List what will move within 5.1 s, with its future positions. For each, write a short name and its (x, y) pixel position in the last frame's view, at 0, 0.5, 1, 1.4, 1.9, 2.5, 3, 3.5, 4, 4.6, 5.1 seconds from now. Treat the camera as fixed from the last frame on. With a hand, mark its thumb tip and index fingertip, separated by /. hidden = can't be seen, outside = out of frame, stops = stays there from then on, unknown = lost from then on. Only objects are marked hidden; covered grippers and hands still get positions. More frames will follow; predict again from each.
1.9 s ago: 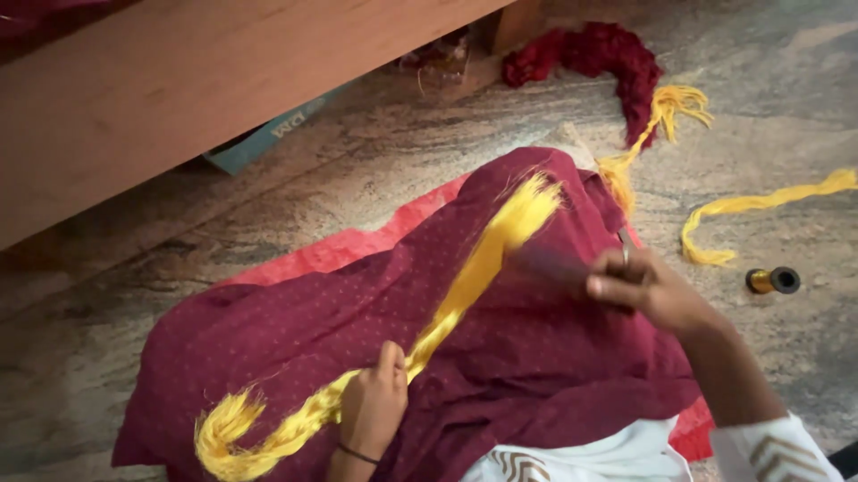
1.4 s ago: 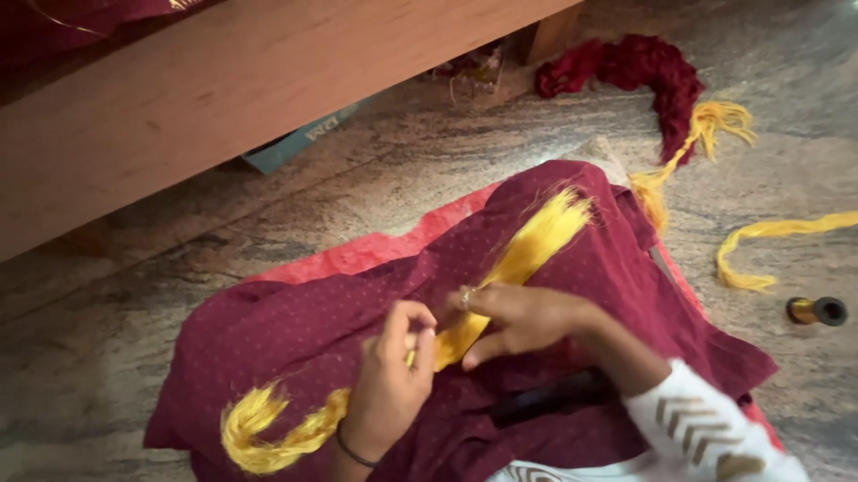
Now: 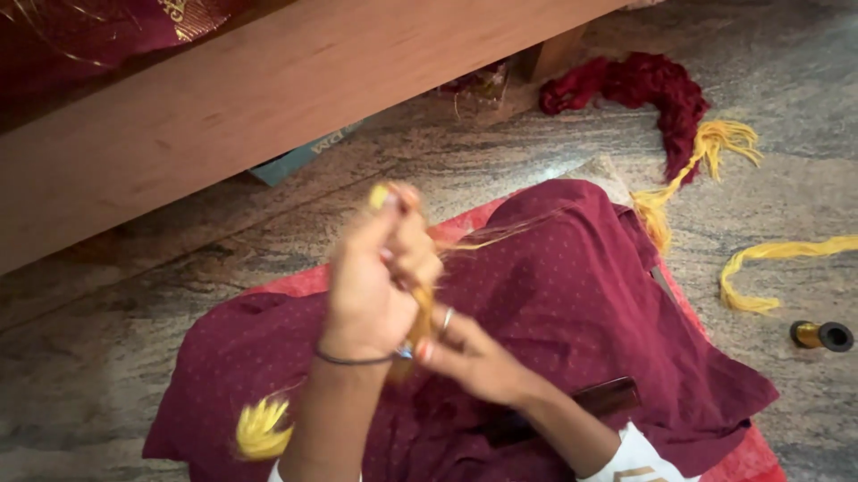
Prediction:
yellow silk thread bundle: (418, 315) (457, 291) (430, 304) (473, 293) (474, 300) (474, 297) (478, 293) (476, 299) (468, 295) (468, 299) (450, 305)
brown comb: (576, 406) (576, 406) (567, 302) (621, 200) (632, 214) (590, 225) (566, 250) (454, 323) (556, 232) (584, 236) (600, 223)
left hand: (383, 195)/(403, 211) (328, 277)/(338, 277) (313, 304)/(332, 308) (393, 310)/(412, 321) (386, 313)/(409, 320) (393, 310)/(415, 319) (397, 311)/(418, 317) (384, 317)/(405, 322) (386, 315)/(408, 321) (376, 331)/(391, 332) (356, 340)/(367, 337)
right hand: (424, 347)/(408, 324) (652, 250)/(644, 243) (566, 327)/(559, 314) (647, 218)/(654, 200) (646, 241)/(648, 247) (607, 246)/(601, 240) (585, 275)/(579, 270) (534, 320)/(517, 306) (589, 256)/(585, 237) (637, 257)/(624, 234) (637, 242)/(635, 235)

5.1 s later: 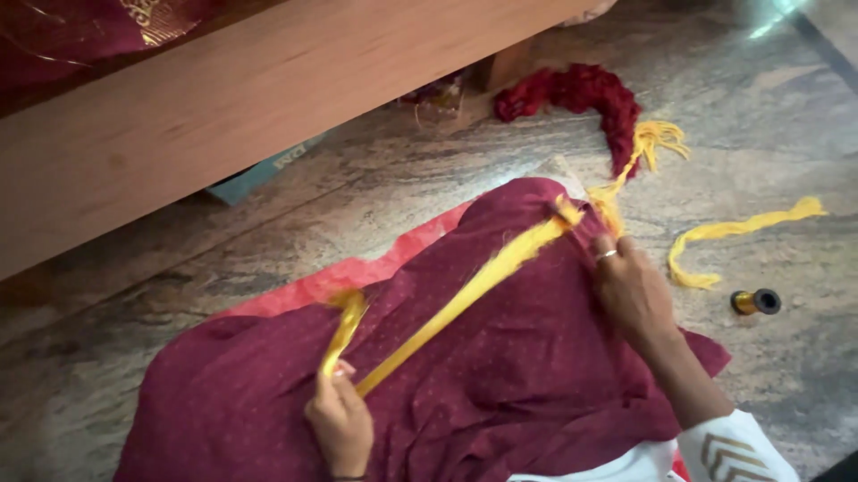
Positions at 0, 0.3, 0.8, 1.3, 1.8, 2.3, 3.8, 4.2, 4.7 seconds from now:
brown comb: (583, 241) (632, 212) (616, 216) (577, 255) (591, 264) (584, 253) (478, 302) (545, 283) (592, 242)
left hand: (337, 371)/(347, 367) (332, 375)/(336, 373) (344, 380)/(345, 381) (344, 376)/(344, 378) (345, 377)/(347, 375) (345, 377)/(347, 374) (346, 381)/(346, 378) (345, 384)/(345, 382) (352, 391)/(351, 387)
right hand: (605, 255)/(603, 248) (632, 239)/(630, 239) (615, 239)/(617, 237) (604, 254)/(600, 255) (589, 282)/(578, 261) (594, 271)/(589, 255) (541, 322)/(526, 296) (576, 298)/(564, 273) (593, 283)/(588, 276)

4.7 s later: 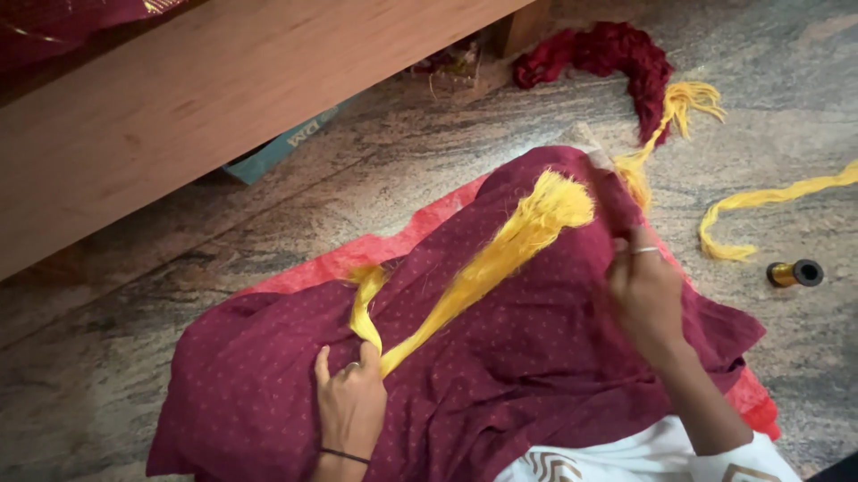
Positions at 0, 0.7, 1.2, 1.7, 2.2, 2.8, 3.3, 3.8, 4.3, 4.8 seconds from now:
brown comb: (614, 208) (602, 219) (639, 187) (590, 206) (617, 193) (588, 233) (601, 233) (589, 264) (570, 257) (577, 254)
right hand: (615, 251)/(610, 243) (609, 244)/(611, 240) (640, 228)/(637, 233) (608, 242)/(604, 242) (623, 235)/(623, 233) (603, 261)/(600, 256) (604, 267)/(605, 259) (600, 286)/(594, 268) (615, 273)/(608, 257) (620, 282)/(617, 267)

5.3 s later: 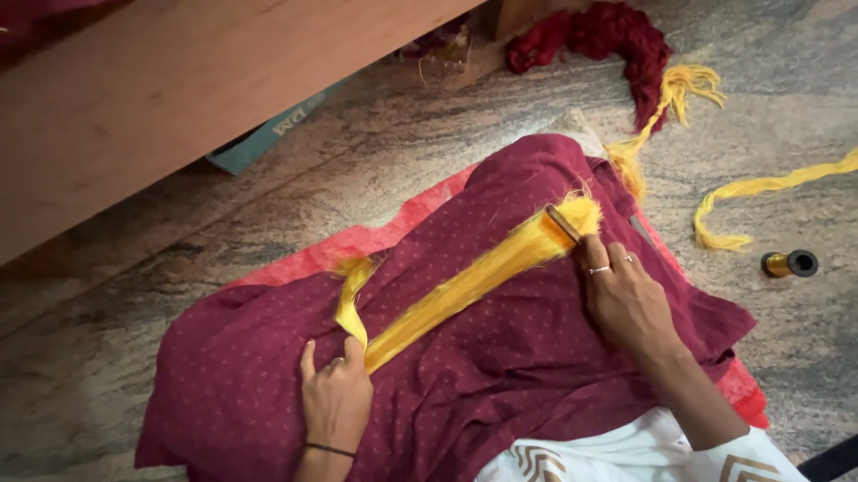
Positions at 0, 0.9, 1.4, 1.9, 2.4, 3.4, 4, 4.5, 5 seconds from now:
brown comb: (574, 234) (479, 309) (524, 263) (570, 222) (594, 193) (601, 190) (598, 173) (593, 197) (561, 210)
right hand: (594, 271)/(594, 237) (536, 306)/(523, 294) (576, 278)/(562, 255) (590, 251)/(585, 229) (606, 218)/(607, 208) (607, 193)/(606, 194) (613, 182)/(608, 187) (575, 235)/(567, 222) (592, 237)/(581, 223)

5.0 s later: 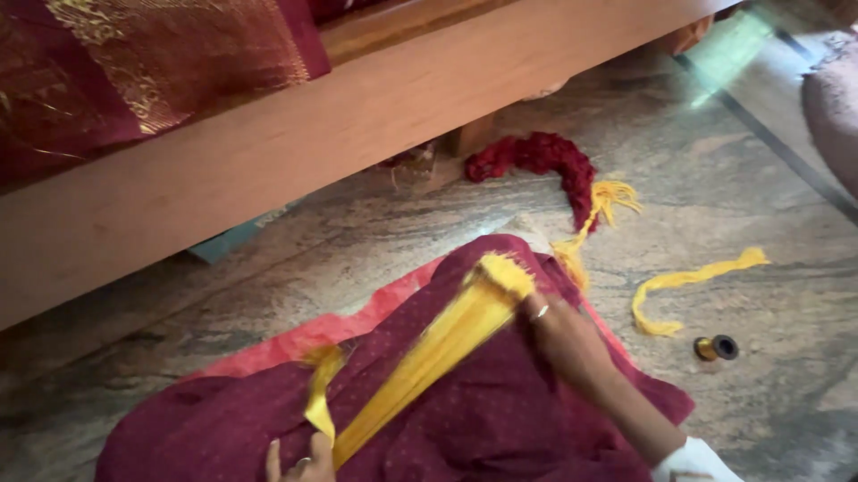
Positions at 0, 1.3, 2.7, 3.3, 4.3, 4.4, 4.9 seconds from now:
brown comb: (513, 296) (515, 347) (529, 297) (541, 284) (502, 289) (522, 276) (555, 253)
left hand: (321, 440)/(319, 452) (319, 455)/(318, 448) (328, 450)/(327, 444) (328, 446)/(328, 444) (325, 460)/(326, 454) (326, 462)/(325, 454) (324, 467)/(324, 460)
right hand: (541, 319)/(531, 307) (549, 350)/(538, 352) (551, 322)/(536, 294) (550, 303)/(545, 288) (529, 307)/(524, 294) (534, 307)/(531, 295) (556, 287)/(557, 277)

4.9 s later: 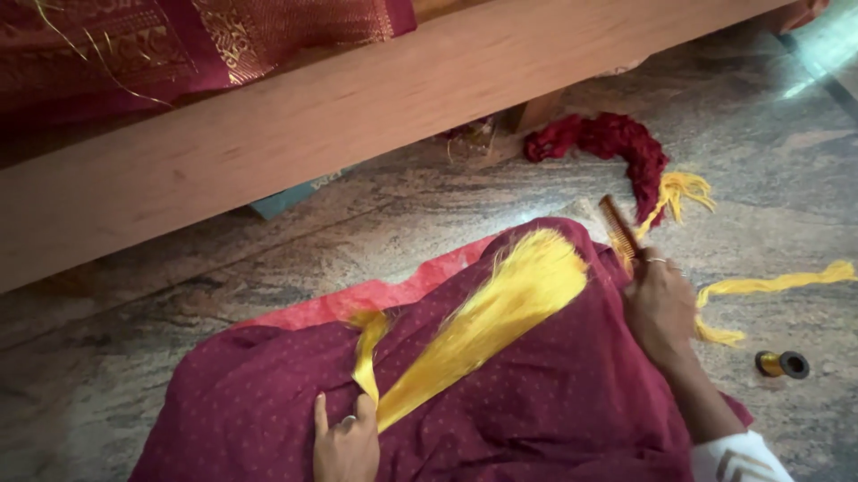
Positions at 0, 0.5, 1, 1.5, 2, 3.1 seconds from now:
brown comb: (626, 238) (611, 257) (579, 255) (586, 256) (624, 258) (517, 303)
right hand: (623, 274)/(624, 264) (613, 282)/(612, 274) (604, 279)/(602, 270) (615, 280)/(616, 270) (623, 281)/(623, 265) (542, 320)/(537, 307)

